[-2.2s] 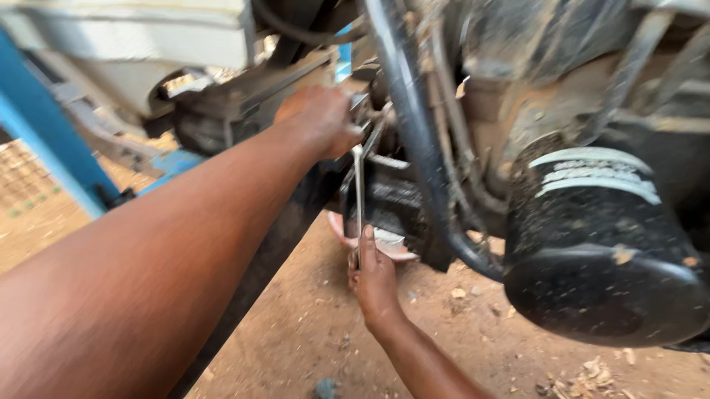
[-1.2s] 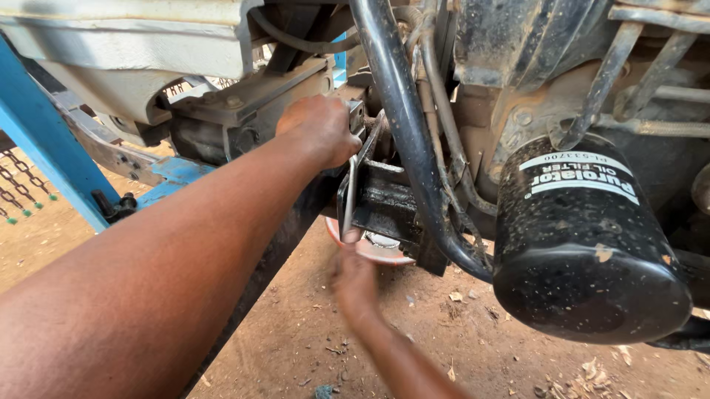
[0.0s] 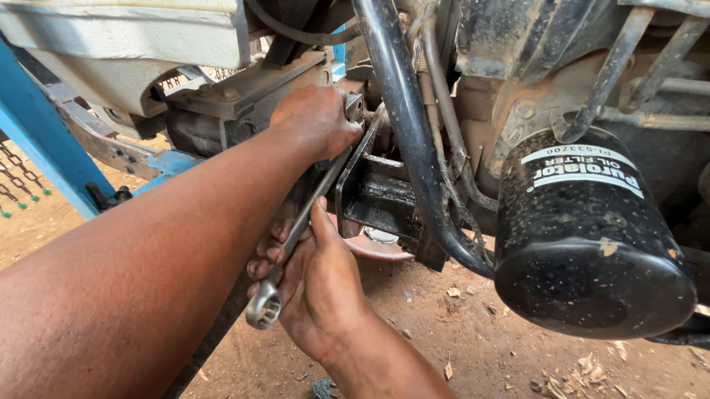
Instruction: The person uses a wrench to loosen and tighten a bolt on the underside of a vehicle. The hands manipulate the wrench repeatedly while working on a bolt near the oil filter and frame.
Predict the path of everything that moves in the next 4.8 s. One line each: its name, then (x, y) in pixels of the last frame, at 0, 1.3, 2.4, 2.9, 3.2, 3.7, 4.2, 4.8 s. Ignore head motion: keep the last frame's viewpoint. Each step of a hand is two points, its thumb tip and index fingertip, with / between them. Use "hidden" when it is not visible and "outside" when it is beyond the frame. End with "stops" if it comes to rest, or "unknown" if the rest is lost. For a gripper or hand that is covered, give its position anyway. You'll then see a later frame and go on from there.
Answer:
silver offset ring wrench: (302, 222) (322, 228) (357, 207) (329, 225) (357, 212) (309, 227) (341, 203) (320, 207)
right hand: (325, 209)/(285, 244) (333, 240)/(303, 280) (364, 225)/(352, 264) (335, 250)/(308, 283) (365, 238)/(351, 271) (318, 226)/(280, 262) (357, 193)/(332, 225) (353, 178)/(317, 208)

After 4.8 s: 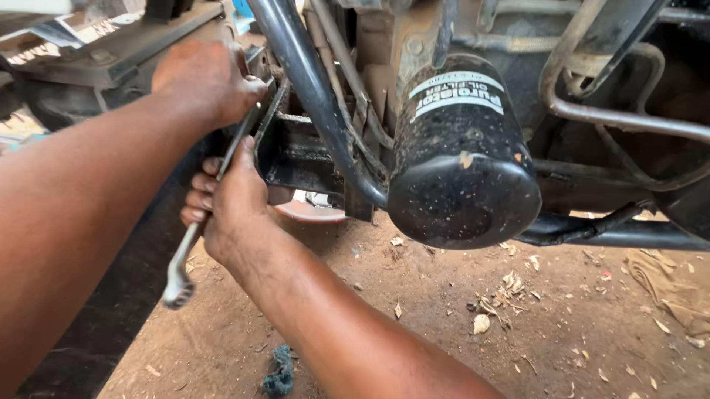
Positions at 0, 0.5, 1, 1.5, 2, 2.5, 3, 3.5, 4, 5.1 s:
silver offset ring wrench: (222, 172) (243, 167) (225, 178) (254, 167) (263, 156) (229, 187) (238, 182) (263, 174) (270, 151) (238, 191)
left hand: (267, 91)/(240, 76) (261, 91)/(235, 76) (255, 91)/(234, 84) (250, 97)/(228, 83) (252, 96)/(230, 84) (255, 94)/(236, 83) (256, 96)/(232, 83) (254, 94)/(228, 88) (258, 93)/(224, 90) (251, 92)/(229, 82)
right hand: (255, 137)/(219, 174) (265, 131)/(239, 171) (253, 140)/(222, 170) (263, 144)/(248, 182) (270, 146)/(265, 183) (254, 149)/(225, 186) (258, 151)/(231, 190) (270, 150)/(257, 191) (277, 143)/(271, 181) (256, 151)/(233, 191)

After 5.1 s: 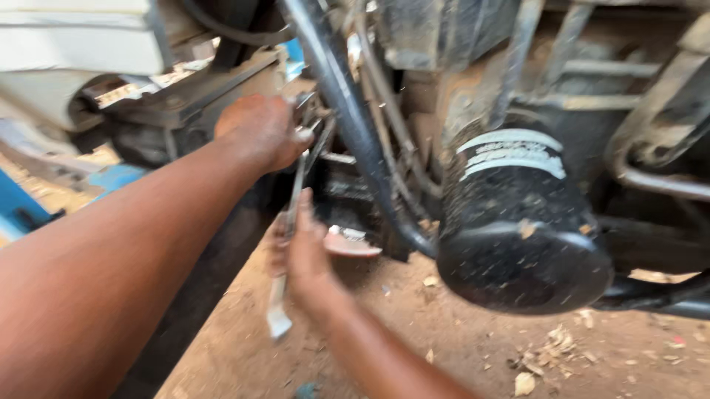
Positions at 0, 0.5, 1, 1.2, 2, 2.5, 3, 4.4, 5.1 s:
silver offset ring wrench: (290, 227) (282, 230) (318, 205) (296, 223) (275, 220) (320, 191) (291, 221) (283, 231) (285, 213)
right hand: (310, 191)/(285, 227) (304, 190)/(279, 229) (328, 196)/(317, 229) (315, 190)/(289, 228) (299, 192)/(268, 226) (330, 187)/(320, 223) (308, 197)/(281, 234) (306, 202)/(280, 238) (306, 193)/(274, 231)

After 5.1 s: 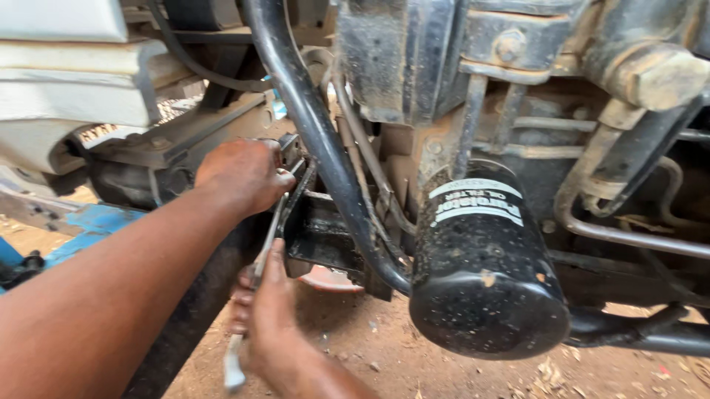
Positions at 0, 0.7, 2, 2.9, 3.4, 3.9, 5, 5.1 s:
silver offset ring wrench: (261, 264) (256, 276) (263, 280) (249, 279) (267, 282) (256, 289) (284, 254) (292, 251)
left hand: (293, 184)/(274, 169) (297, 189)/(277, 171) (295, 190)/(275, 176) (294, 193)/(269, 182) (289, 190)/(269, 180) (290, 194)/(268, 184) (285, 192)/(261, 180) (285, 194)/(260, 180)
right hand: (282, 244)/(249, 283) (278, 252)/(247, 292) (282, 260)/(254, 302) (276, 256)/(242, 297) (283, 259)/(258, 299) (281, 268)/(252, 307) (296, 256)/(282, 295) (301, 254)/(293, 292)

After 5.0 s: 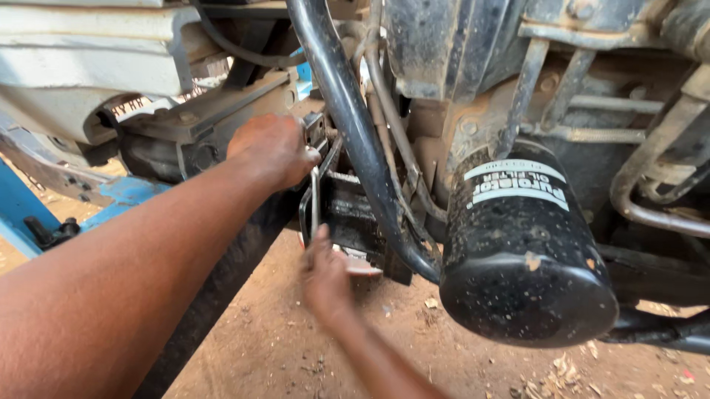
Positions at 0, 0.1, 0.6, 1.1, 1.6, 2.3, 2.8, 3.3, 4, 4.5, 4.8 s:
silver offset ring wrench: (315, 224) (323, 222) (299, 247) (294, 250) (326, 229) (327, 224) (289, 246) (306, 234) (324, 217) (273, 242) (280, 245)
left hand: (317, 161)/(294, 149) (318, 162)/(292, 148) (321, 158)/(297, 146) (324, 162)/(295, 147) (324, 162)/(300, 146) (322, 162)/(292, 150) (321, 159)/(291, 147) (322, 158)/(297, 146) (321, 161)/(297, 147) (327, 156)/(303, 142) (311, 140)/(298, 133)
right hand: (327, 226)/(312, 264) (332, 225)/(323, 262) (315, 233)/(288, 269) (310, 233)/(283, 272) (334, 234)/(322, 270) (335, 228)/(325, 266) (304, 229)/(276, 268) (319, 229)/(297, 264) (333, 214)/(321, 252) (308, 203)/(275, 243) (310, 210)/(278, 243)

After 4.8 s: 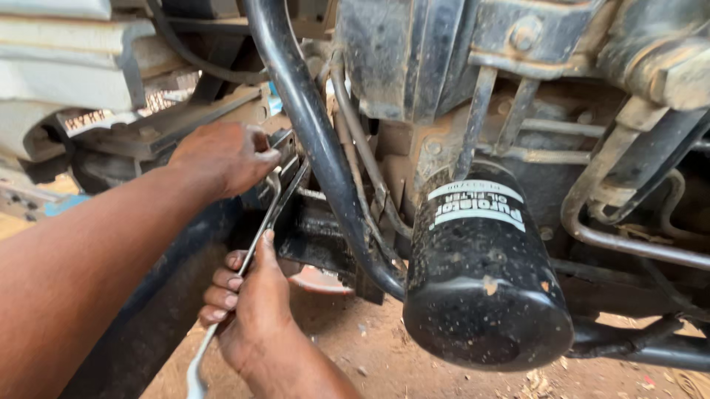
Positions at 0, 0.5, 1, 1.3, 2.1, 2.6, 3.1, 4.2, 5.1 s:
silver offset ring wrench: (244, 266) (223, 260) (261, 260) (279, 250) (295, 275) (250, 268) (232, 267) (250, 271) (255, 273)
left hand: (278, 160)/(267, 151) (289, 169)/(268, 155) (286, 174)/(265, 158) (286, 177)/(268, 160) (288, 162)/(266, 162) (294, 172)/(270, 167) (291, 180)/(267, 169) (292, 182)/(272, 172) (288, 178)/(269, 164)
right hand: (276, 230)/(242, 264) (265, 213)/(230, 240) (280, 227)/(252, 264) (293, 229)/(274, 268) (308, 251)/(285, 284) (280, 231)/(252, 261) (265, 226)/(230, 257) (278, 241)/(247, 279) (280, 244)/(251, 282)

